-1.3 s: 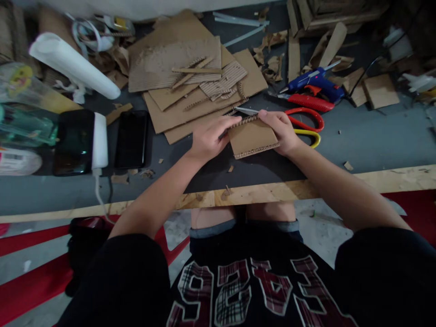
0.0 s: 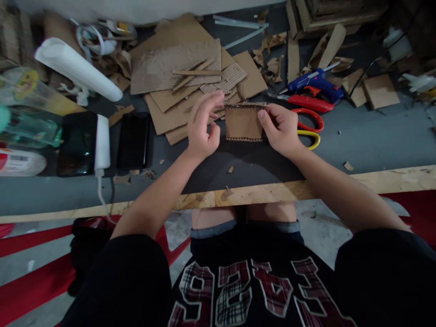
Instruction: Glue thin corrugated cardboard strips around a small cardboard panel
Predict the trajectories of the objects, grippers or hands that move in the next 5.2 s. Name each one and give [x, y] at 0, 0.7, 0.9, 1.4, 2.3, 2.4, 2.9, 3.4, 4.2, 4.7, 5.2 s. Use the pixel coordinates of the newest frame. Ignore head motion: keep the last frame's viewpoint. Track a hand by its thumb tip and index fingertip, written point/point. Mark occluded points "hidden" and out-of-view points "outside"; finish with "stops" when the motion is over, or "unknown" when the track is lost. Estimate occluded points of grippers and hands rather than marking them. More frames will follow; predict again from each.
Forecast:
left hand: [222, 122]/[223, 97] [228, 123]/[224, 121] [223, 121]/[223, 117] [227, 125]/[226, 121] [231, 125]/[232, 116] [232, 126]/[231, 116] [230, 126]/[226, 122] [206, 108]/[206, 106] [213, 108]/[216, 99] [216, 107]/[216, 105] [221, 111]/[214, 112]
right hand: [260, 110]/[265, 127] [257, 116]/[265, 129] [256, 117]/[265, 129] [254, 120]/[263, 131] stops

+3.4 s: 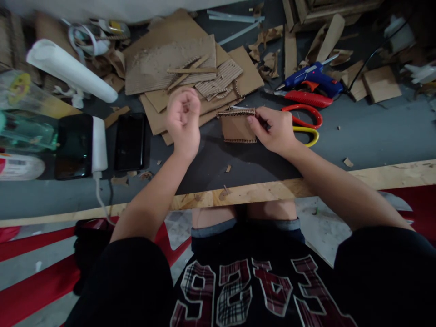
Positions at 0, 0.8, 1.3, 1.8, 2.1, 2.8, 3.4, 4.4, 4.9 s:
left hand: [201, 107]/[202, 105] [208, 106]/[211, 97] [212, 105]/[212, 103] [216, 109]/[210, 110] [217, 111]/[209, 111] [215, 108]/[207, 109] [207, 104]/[210, 97] [226, 118]/[224, 111] [230, 123]/[227, 115]
right hand: [248, 119]/[258, 130] [249, 119]/[259, 129] [249, 118]/[259, 130] [248, 119]/[259, 130] [249, 119]/[258, 130] [248, 118]/[259, 130] [248, 119]/[259, 130] [249, 119]/[255, 127] [248, 121]/[245, 118]

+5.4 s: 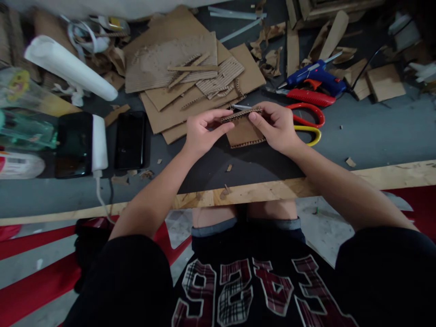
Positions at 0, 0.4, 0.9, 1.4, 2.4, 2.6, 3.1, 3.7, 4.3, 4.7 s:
left hand: [234, 127]/[232, 113] [233, 123]/[233, 113] [234, 124]/[233, 115] [234, 124]/[233, 116] [236, 126]/[235, 123] stops
right hand: [252, 115]/[248, 120] [253, 116]/[248, 117] [250, 118]/[246, 117] [250, 118]/[246, 116] [250, 119]/[246, 119] [250, 120]/[247, 119] [265, 105]/[259, 102] [320, 74]/[319, 73] [335, 58]/[321, 73] [308, 65]/[305, 72]

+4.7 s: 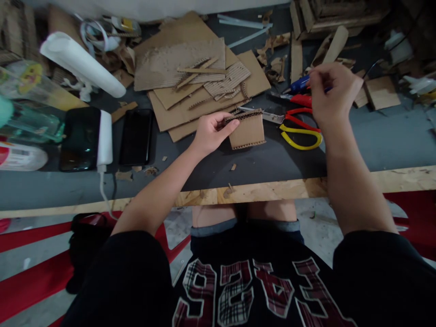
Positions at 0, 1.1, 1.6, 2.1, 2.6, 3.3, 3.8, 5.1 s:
right hand: [312, 73]/[308, 79] [315, 96]/[319, 63] [317, 78]/[315, 66] [308, 90]/[309, 68] [294, 90]/[288, 83] [291, 109]/[294, 99] [298, 102]/[296, 89] [311, 86]/[303, 81]

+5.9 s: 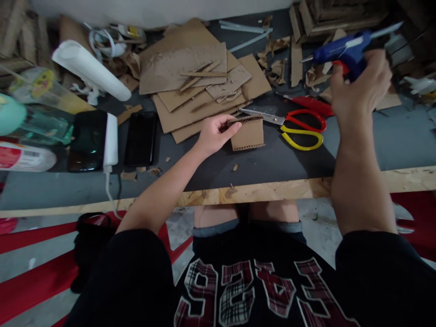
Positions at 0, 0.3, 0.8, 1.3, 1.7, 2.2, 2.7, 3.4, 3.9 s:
blue hot glue gun: [344, 52] [333, 54] [295, 84] [287, 88] [285, 93] [285, 94] [291, 98] [310, 66] [324, 84]
right hand: [332, 77]/[356, 59] [312, 85]/[346, 49] [285, 101]/[299, 63] [284, 103]/[293, 69] [291, 101]/[295, 72] [293, 103]/[295, 74] [292, 104]/[297, 74] [300, 89]/[331, 42] [292, 92]/[314, 67]

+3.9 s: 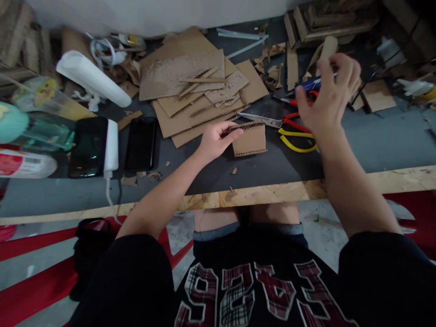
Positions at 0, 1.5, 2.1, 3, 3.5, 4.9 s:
small cardboard panel with corrugated edge strips: [249, 140] [250, 145] [251, 145] [251, 145] [246, 130] [248, 133]
left hand: [245, 132]/[242, 131] [249, 141]/[246, 137] [250, 141]/[246, 138] [250, 143]/[245, 138] [242, 128]/[229, 138] [240, 129]/[230, 135]
right hand: [289, 96]/[310, 72] [251, 135]/[248, 132] stops

